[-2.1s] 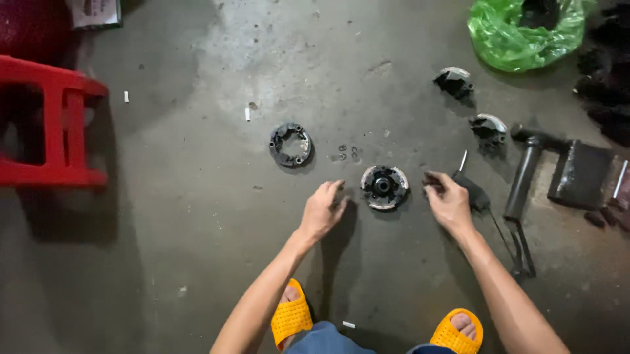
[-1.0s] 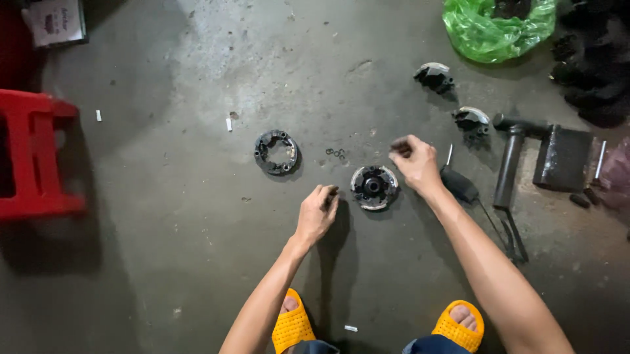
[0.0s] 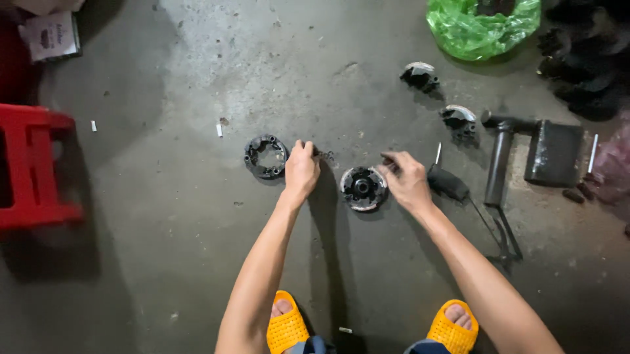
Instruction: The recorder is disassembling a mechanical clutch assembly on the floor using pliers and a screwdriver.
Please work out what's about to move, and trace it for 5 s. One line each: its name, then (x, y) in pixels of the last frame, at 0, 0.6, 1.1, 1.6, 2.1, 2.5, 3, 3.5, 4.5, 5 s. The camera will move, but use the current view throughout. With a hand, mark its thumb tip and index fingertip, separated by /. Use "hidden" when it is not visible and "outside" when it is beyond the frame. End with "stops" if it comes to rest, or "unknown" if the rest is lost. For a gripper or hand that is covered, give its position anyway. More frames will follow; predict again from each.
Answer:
left hand: (316, 156)/(313, 150) (373, 185)/(372, 169) (316, 170)/(312, 163) (321, 159)/(320, 152) (348, 173)/(347, 167) (347, 178)/(352, 172) (299, 162)/(301, 159) (311, 153)/(314, 148) (320, 160)/(319, 156) (322, 168)/(320, 165)
right hand: (379, 167)/(383, 154) (385, 175)/(377, 174) (376, 194)/(378, 187) (377, 200)/(380, 192) (375, 179)/(376, 163) (362, 183)/(360, 177) (344, 200)/(346, 191) (342, 202)/(346, 197) (352, 202)/(352, 199) (352, 204)/(348, 196)

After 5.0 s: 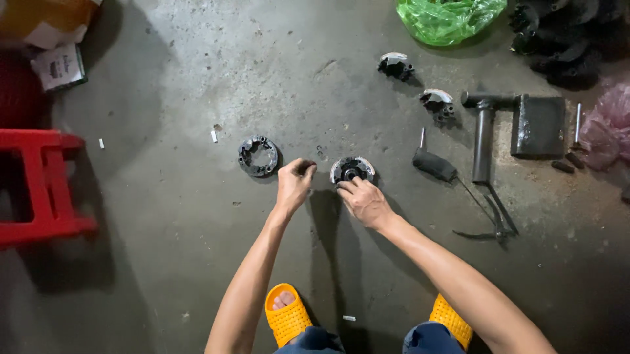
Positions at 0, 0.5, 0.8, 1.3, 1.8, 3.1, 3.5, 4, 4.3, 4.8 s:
metal pliers: (496, 229) (496, 229) (496, 229) (507, 244) (442, 216) (399, 140) (344, 180) (344, 178) (347, 179) (362, 174)
left hand: (313, 167)/(312, 164) (317, 174)/(317, 173) (323, 177)/(324, 174) (321, 165)/(322, 164) (322, 161)/(324, 156) (327, 168)/(330, 165) (327, 171)/(327, 168) (333, 173)/(328, 169) (336, 175)/(330, 171) (339, 177)/(344, 177)
right hand: (344, 199)/(340, 191) (340, 194)/(340, 189) (357, 190)/(357, 182) (506, 259)/(518, 243) (424, 198)/(422, 198) (390, 148)/(385, 140) (345, 184)/(353, 194) (345, 181)/(355, 191) (350, 183)/(359, 198) (355, 181)/(354, 184)

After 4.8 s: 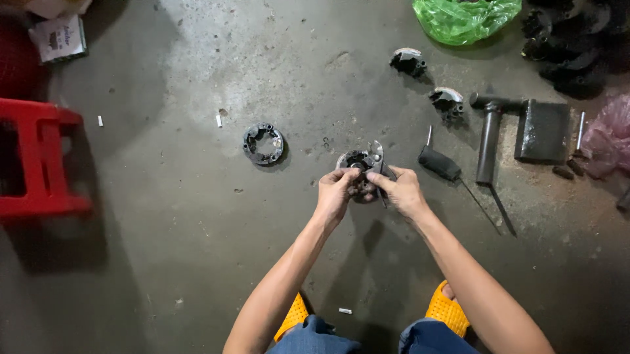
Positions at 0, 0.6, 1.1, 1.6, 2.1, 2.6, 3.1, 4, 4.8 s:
round clutch assembly with central hub: (358, 167) (358, 167) (358, 167) (358, 167) (358, 167) (363, 178) (368, 184) (371, 185) (373, 189)
metal pliers: (379, 169) (379, 170) (365, 183) (366, 180) (366, 181) (383, 167) (396, 179) (381, 176) (379, 177)
left hand: (354, 171)/(358, 171) (351, 168)/(356, 168) (352, 172)/(350, 170) (354, 175)/(349, 170) (357, 177)/(353, 172) (343, 173)/(340, 171) (357, 157)/(354, 158) (362, 170)/(360, 161) (361, 166)/(362, 162)
right hand: (371, 175)/(369, 179) (383, 166)/(371, 178) (367, 186)/(375, 198) (365, 185)/(376, 195) (368, 187)/(376, 199) (384, 177)/(388, 168) (398, 188)/(410, 197) (388, 169)/(387, 180) (389, 172)/(389, 179)

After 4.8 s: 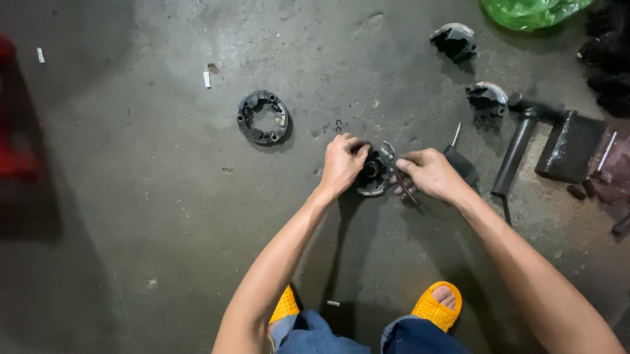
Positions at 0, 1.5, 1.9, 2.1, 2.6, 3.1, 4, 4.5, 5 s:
metal pliers: (396, 169) (397, 160) (399, 169) (412, 145) (399, 176) (430, 149) (399, 200) (399, 180) (395, 173)
left hand: (367, 148)/(367, 142) (371, 163)/(373, 150) (371, 150)/(370, 145) (369, 147)/(365, 141) (362, 161)/(360, 150) (351, 166)/(349, 160) (372, 148)/(366, 144) (371, 158)/(377, 147) (371, 158)/(376, 147)
right hand: (400, 160)/(394, 165) (395, 152)/(400, 166) (402, 162)/(400, 175) (417, 158)/(412, 160) (390, 189)/(383, 185) (421, 156)/(410, 157) (401, 210)/(392, 219) (407, 174)/(398, 175) (398, 163)/(393, 173)

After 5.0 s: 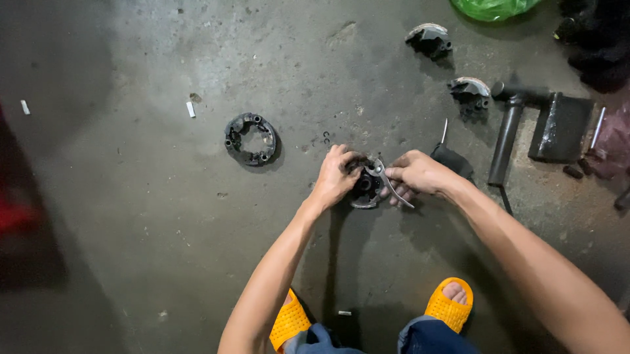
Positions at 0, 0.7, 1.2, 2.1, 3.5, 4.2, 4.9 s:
metal pliers: (386, 181) (387, 178) (388, 177) (384, 171) (394, 138) (377, 148) (354, 157)
left hand: (360, 169)/(364, 156) (361, 172)/(365, 160) (362, 174)/(364, 162) (360, 171)/(362, 160) (308, 130)/(313, 124) (329, 127)/(327, 118) (344, 149)/(341, 143)
right hand: (388, 171)/(385, 181) (386, 169)/(390, 185) (385, 169)/(388, 181) (382, 166)/(392, 181) (387, 153)/(383, 153) (377, 156)/(371, 166) (354, 165)/(359, 175)

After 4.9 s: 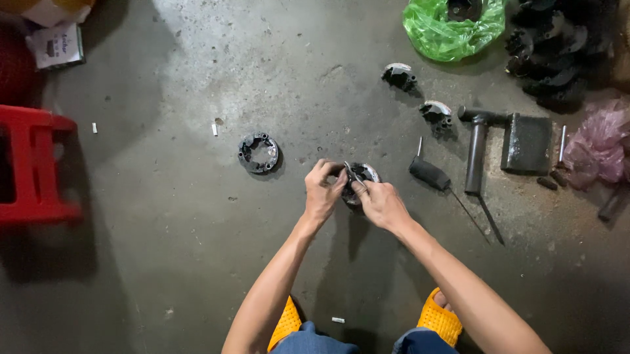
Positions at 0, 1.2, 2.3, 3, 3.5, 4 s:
metal pliers: (354, 178) (366, 177) (390, 170) (395, 161) (396, 180) (387, 189)
left hand: (344, 170)/(342, 165) (348, 171)/(346, 168) (350, 176)/(351, 180) (345, 208)/(343, 206) (356, 166)/(353, 165) (359, 170)/(354, 170)
right hand: (353, 184)/(360, 196) (365, 180)/(369, 186) (380, 179)/(375, 185) (390, 166)/(380, 167) (400, 184)/(398, 189) (390, 189)/(386, 193)

